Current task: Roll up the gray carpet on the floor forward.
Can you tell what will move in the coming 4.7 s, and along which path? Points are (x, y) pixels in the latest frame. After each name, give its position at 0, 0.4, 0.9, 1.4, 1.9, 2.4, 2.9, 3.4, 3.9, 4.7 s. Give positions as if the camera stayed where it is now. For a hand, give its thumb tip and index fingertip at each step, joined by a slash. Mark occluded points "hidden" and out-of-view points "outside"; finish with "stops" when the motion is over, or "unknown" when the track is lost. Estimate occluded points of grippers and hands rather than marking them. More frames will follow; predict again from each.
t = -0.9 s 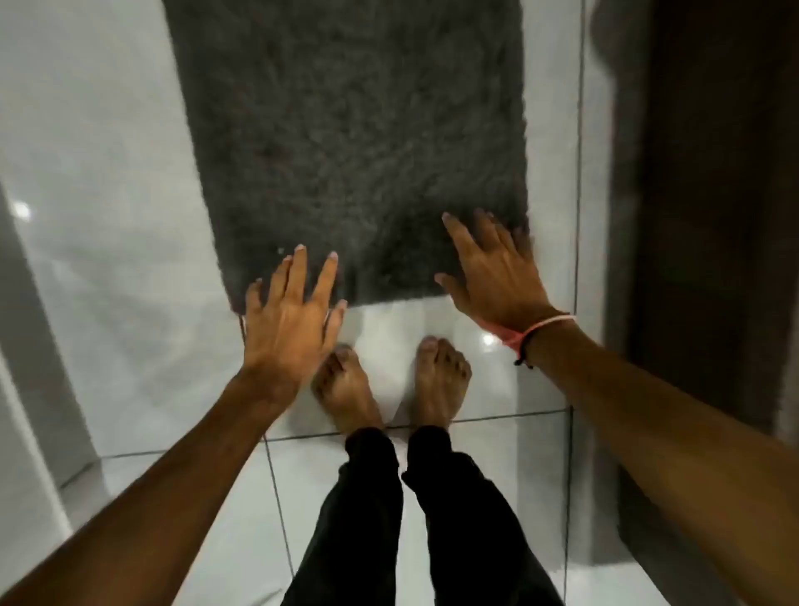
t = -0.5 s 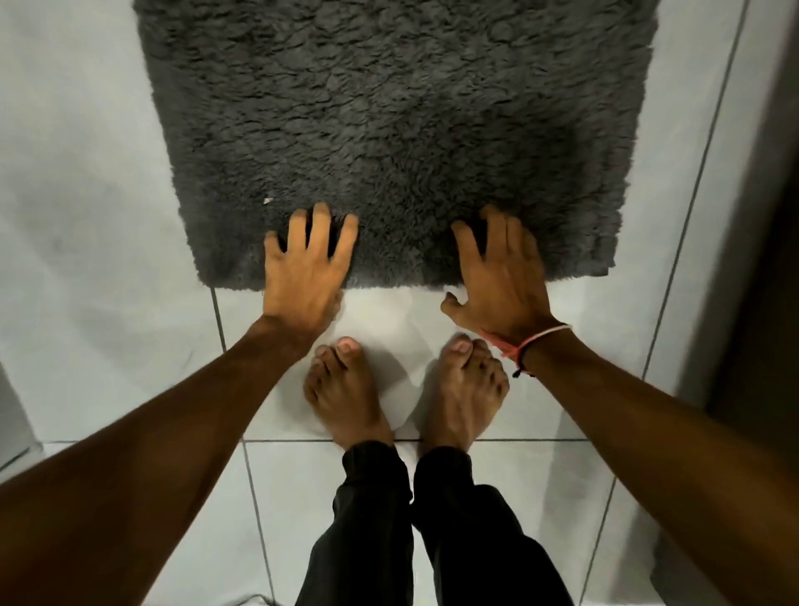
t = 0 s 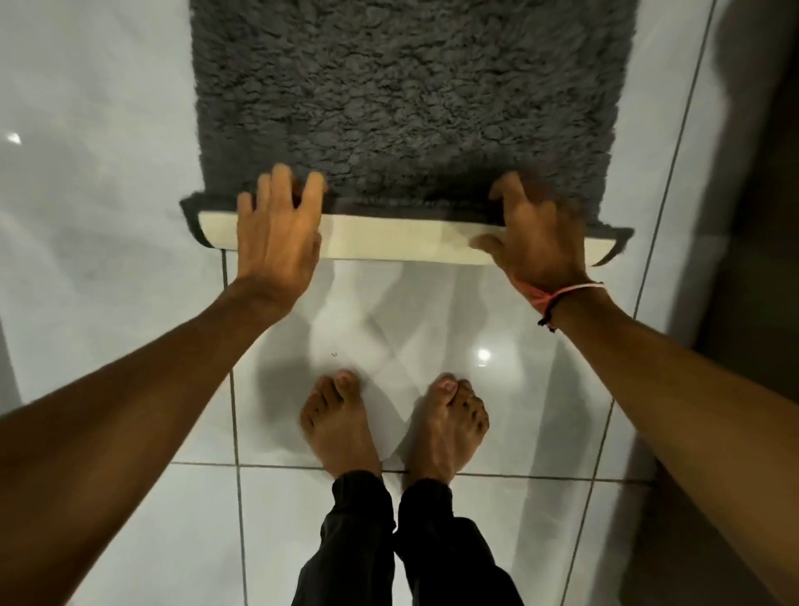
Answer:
gray shaggy carpet with cream backing: (409, 125) (407, 118) (396, 151) (390, 110) (389, 143) (383, 183) (382, 159) (375, 228) (377, 170) (366, 259)
left hand: (303, 235)/(306, 190) (314, 253)/(313, 208) (301, 338)/(323, 303) (310, 299)/(308, 222) (304, 318)/(326, 255) (290, 375)/(319, 316) (271, 320)/(295, 237) (280, 359)/(296, 285) (287, 252)/(297, 150) (272, 327)/(302, 246)
right hand: (477, 239)/(496, 197) (466, 270)/(484, 221) (473, 339)/(462, 305) (442, 285)/(473, 254) (473, 314)/(466, 272) (476, 357)/(470, 326) (466, 295)/(467, 235) (458, 347)/(455, 289) (445, 237)/(447, 142) (459, 313)/(439, 237)

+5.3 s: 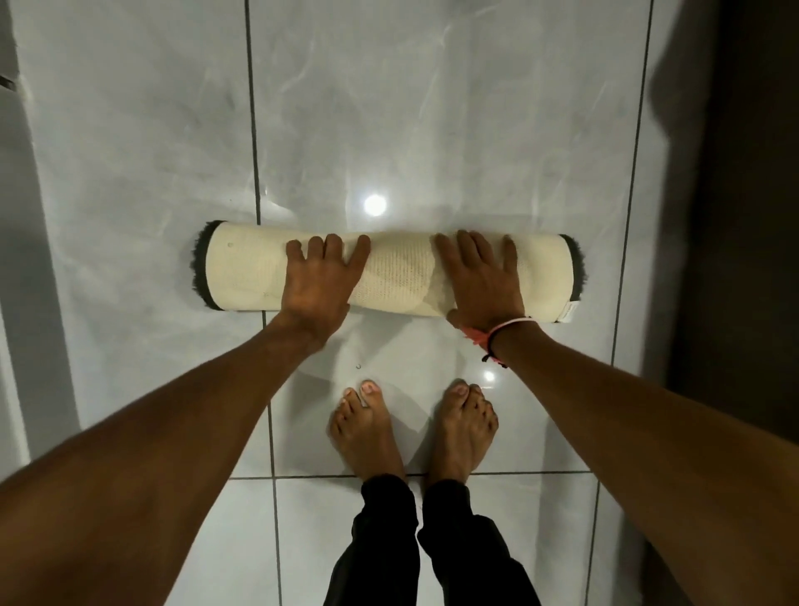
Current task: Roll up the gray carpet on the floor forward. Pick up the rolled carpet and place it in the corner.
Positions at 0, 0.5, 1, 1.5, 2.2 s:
gray shaggy carpet with cream backing: (392, 272) (405, 124) hidden hidden hidden
left hand: (340, 307)/(355, 239) (307, 219)/(285, 146) unknown
right hand: (457, 300)/(446, 238) outside/(688, 10) unknown

